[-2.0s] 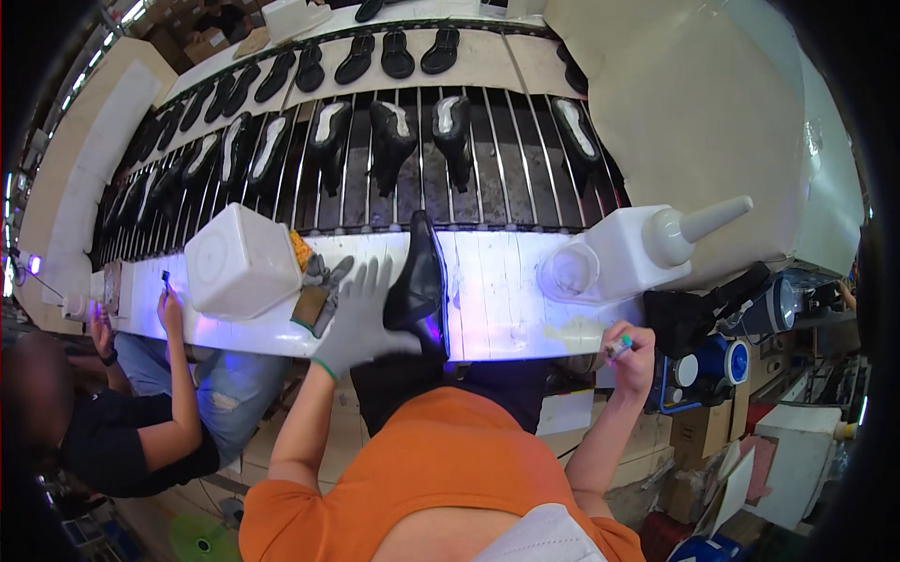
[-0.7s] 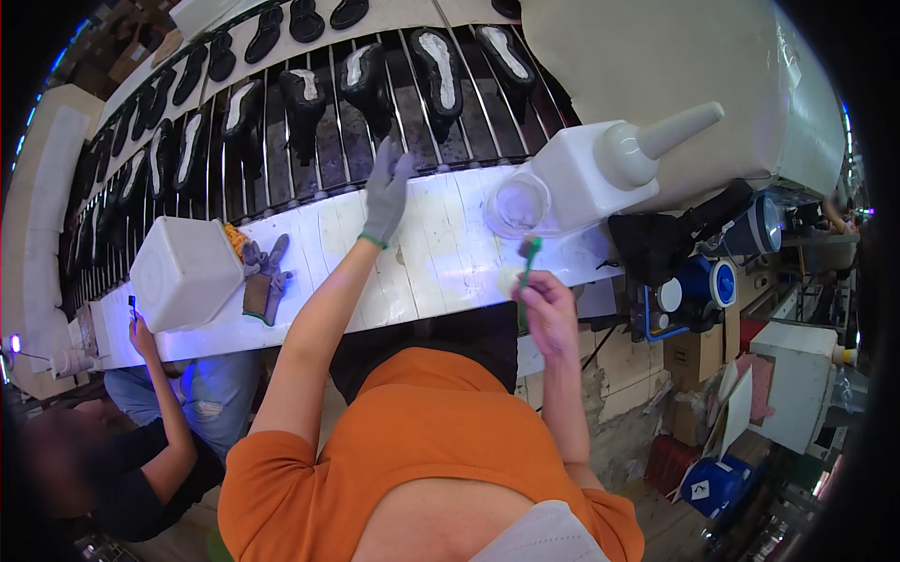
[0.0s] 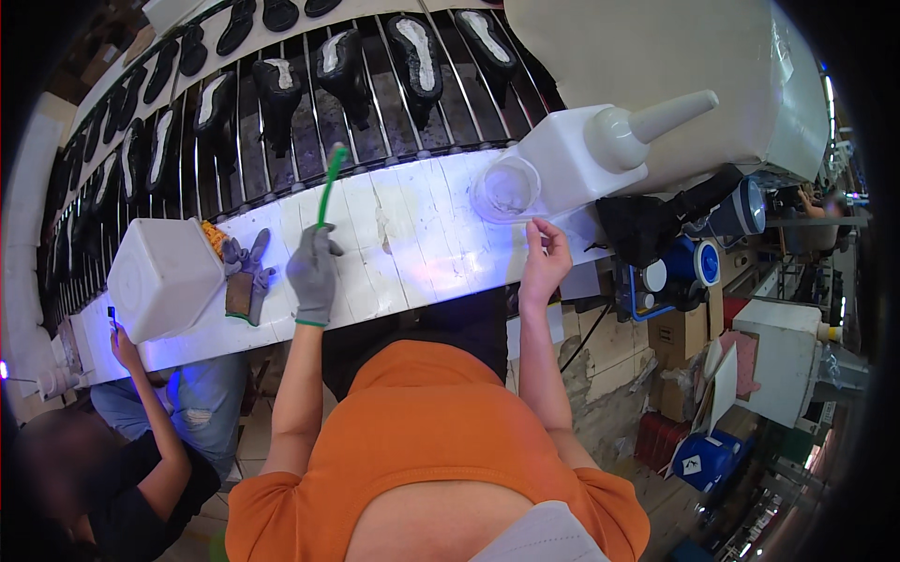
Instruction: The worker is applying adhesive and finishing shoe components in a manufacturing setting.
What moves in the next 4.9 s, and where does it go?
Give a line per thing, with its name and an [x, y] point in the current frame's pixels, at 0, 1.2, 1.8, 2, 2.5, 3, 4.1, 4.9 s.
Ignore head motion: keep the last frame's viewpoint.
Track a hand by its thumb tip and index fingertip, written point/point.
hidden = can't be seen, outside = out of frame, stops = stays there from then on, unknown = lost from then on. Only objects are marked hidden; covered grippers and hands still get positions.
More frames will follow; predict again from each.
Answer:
green toothbrush: [329, 187] [320, 195] [320, 199] [319, 199] [321, 203] [321, 203] [326, 218] [323, 221]
left hand: [322, 231]/[331, 229] [310, 239]/[319, 236] [311, 239]/[320, 235] [311, 239]/[320, 237] [313, 240]/[322, 237] [314, 239]/[322, 236] [319, 237]/[310, 232] [475, 207]/[471, 194]
right hand: [530, 225]/[536, 220] [471, 244]/[478, 243] [538, 208]/[536, 205] [536, 206]/[532, 204] [538, 205]/[530, 201] [536, 202]/[534, 196] [480, 187]/[479, 184] [535, 147]/[538, 114]

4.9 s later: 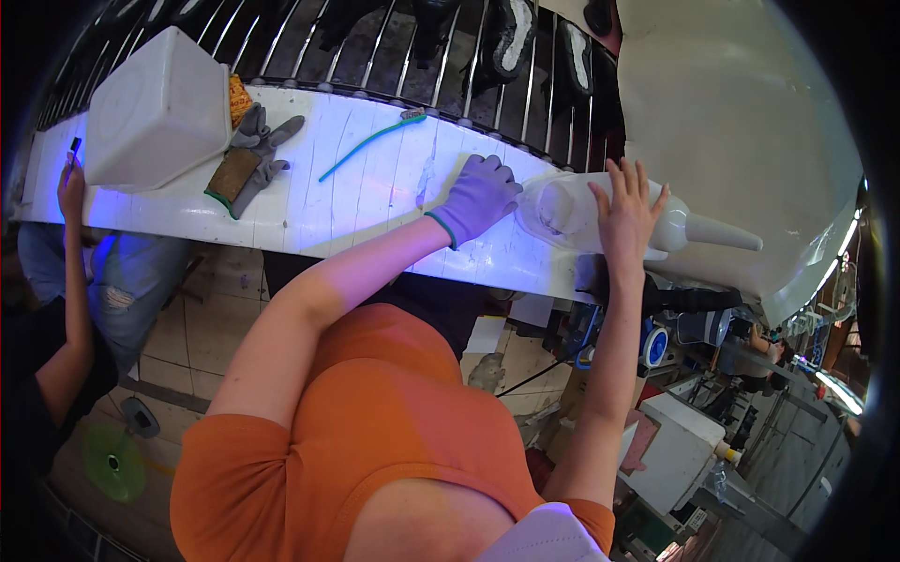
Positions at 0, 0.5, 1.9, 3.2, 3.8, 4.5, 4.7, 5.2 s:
left hand: [513, 205]/[515, 191] [517, 199]/[513, 192] [522, 203]/[515, 197] [497, 222]/[516, 178] stops
right hand: [596, 186]/[615, 162] [594, 166]/[616, 145] [596, 168]/[614, 147] [605, 180]/[608, 175] [581, 205]/[590, 182] [588, 205]/[587, 199] [590, 206]/[589, 199] [591, 215]/[586, 199]

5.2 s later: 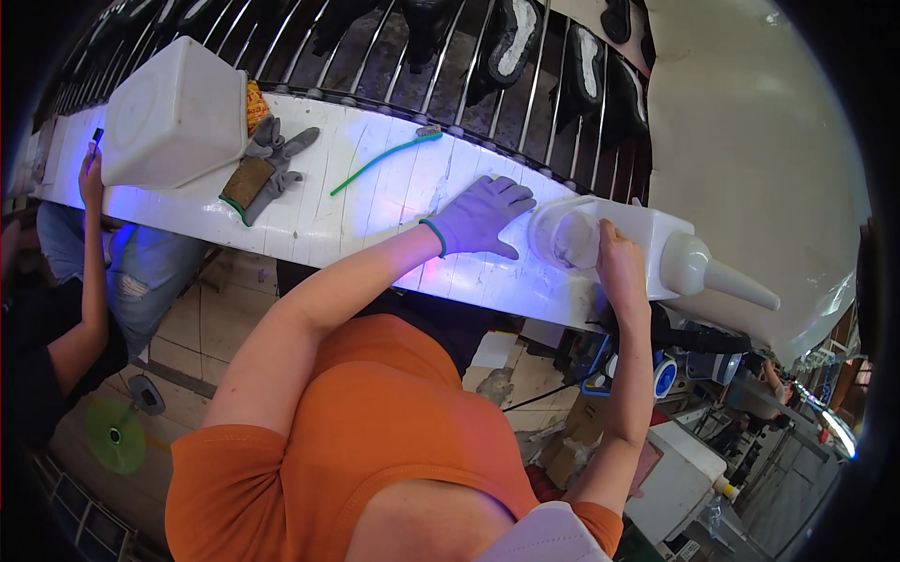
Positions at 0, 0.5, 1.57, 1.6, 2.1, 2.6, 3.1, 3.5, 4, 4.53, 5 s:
left hand: [514, 252]/[531, 202] [514, 252]/[531, 202] [522, 248]/[521, 239] [520, 248]/[519, 241] [491, 220]/[492, 217] [516, 235]/[526, 218] [527, 202]/[524, 201] [504, 196]/[508, 185] [501, 190]/[497, 192] [534, 234]/[536, 224] [536, 211]/[540, 204]
right hand: [606, 244]/[603, 227] [606, 247]/[603, 227] [639, 224]/[636, 217] [648, 216]/[645, 213] [642, 212]/[638, 207] stops

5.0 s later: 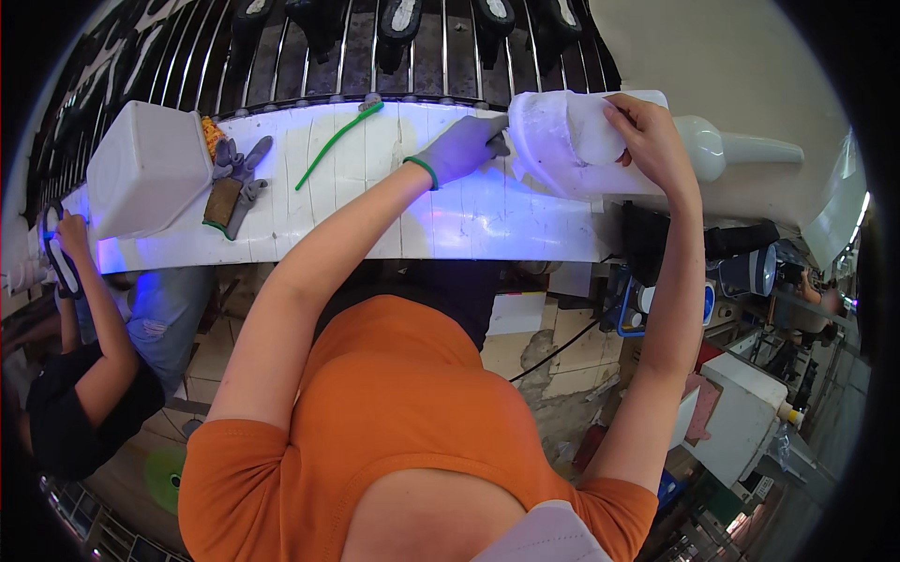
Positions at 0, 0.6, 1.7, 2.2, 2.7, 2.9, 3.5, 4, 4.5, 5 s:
left hand: [500, 150]/[505, 144] [508, 171]/[511, 161] [503, 178]/[506, 173] [517, 176]/[511, 176] [521, 163]/[525, 154] [554, 198]/[556, 189] [490, 153]/[495, 150] [509, 162]/[515, 160] [502, 207]/[506, 197] [501, 213]/[501, 206]

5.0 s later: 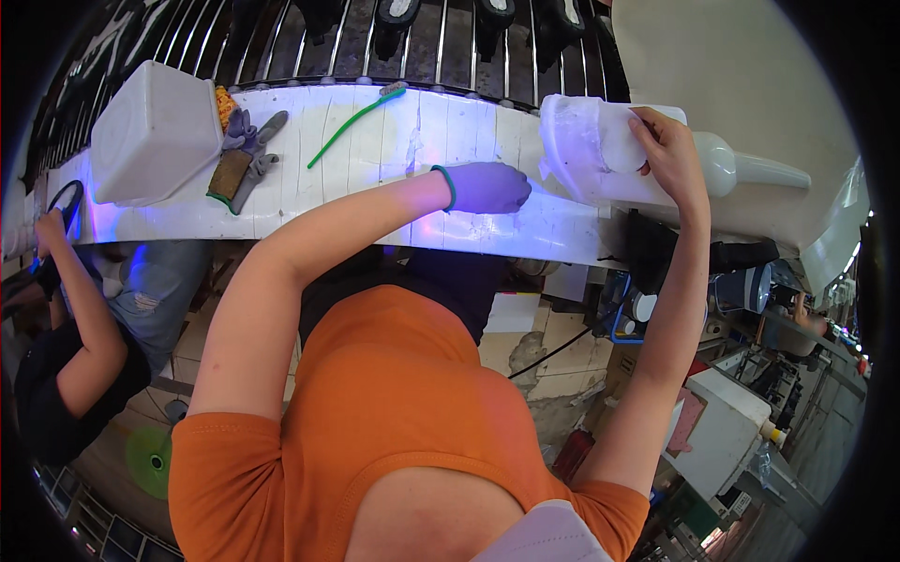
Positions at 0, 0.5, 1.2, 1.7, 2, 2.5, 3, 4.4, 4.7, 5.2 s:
white plastic glue dispenser with spout: [624, 152] [624, 152] [623, 152] [620, 150] [614, 150] [616, 150] [601, 141] [511, 163] [512, 161] [522, 166]
left hand: [513, 211]/[512, 204] [480, 211]/[490, 203] [511, 215]/[512, 206] [350, 263]/[344, 258] [283, 326]/[278, 312] [580, 172]/[563, 139] [552, 136]/[535, 106] [504, 78]/[513, 55] [514, 65]/[513, 63] [508, 53]/[502, 62]
right hand: [633, 120]/[625, 116] [633, 118]/[626, 116] [633, 119]/[627, 116] [629, 120]/[622, 115] [621, 116]/[616, 113] [680, 133]/[685, 118] [710, 145]/[718, 152] [560, 73]/[559, 76] [571, 65]/[581, 76] [602, 43]/[602, 56]

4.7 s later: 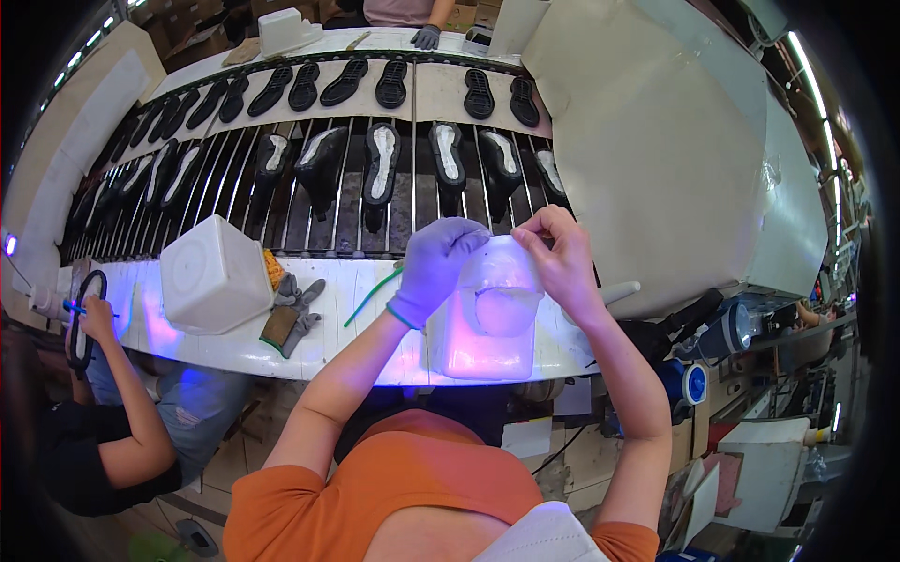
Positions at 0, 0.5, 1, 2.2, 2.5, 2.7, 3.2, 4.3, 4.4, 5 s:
white plastic glue dispenser with spout: [491, 311] [496, 313] [487, 319] [482, 327] [478, 326] [482, 324] [483, 324] [470, 324] stops
strip of dried glue: [480, 240] [476, 240] [472, 241] [478, 271] [477, 273] [475, 277] [480, 303] [488, 298] [494, 283] [480, 282]
left hand: [482, 240]/[482, 238] [477, 233]/[474, 240] [466, 233]/[465, 241] [480, 267]/[477, 255] [479, 272]/[469, 268] [472, 270]/[467, 268] [469, 298]/[465, 297] [467, 276]/[468, 259] [470, 264]/[470, 254] [432, 262]/[434, 261]
right hand: [518, 232]/[526, 237] [531, 213]/[534, 221] [479, 252]/[480, 242] [489, 265]/[488, 261] [483, 273]/[483, 267] [481, 252]/[479, 243] [483, 238]/[474, 226] [480, 298]/[480, 292] [480, 286]/[485, 284] [474, 284]/[480, 281]

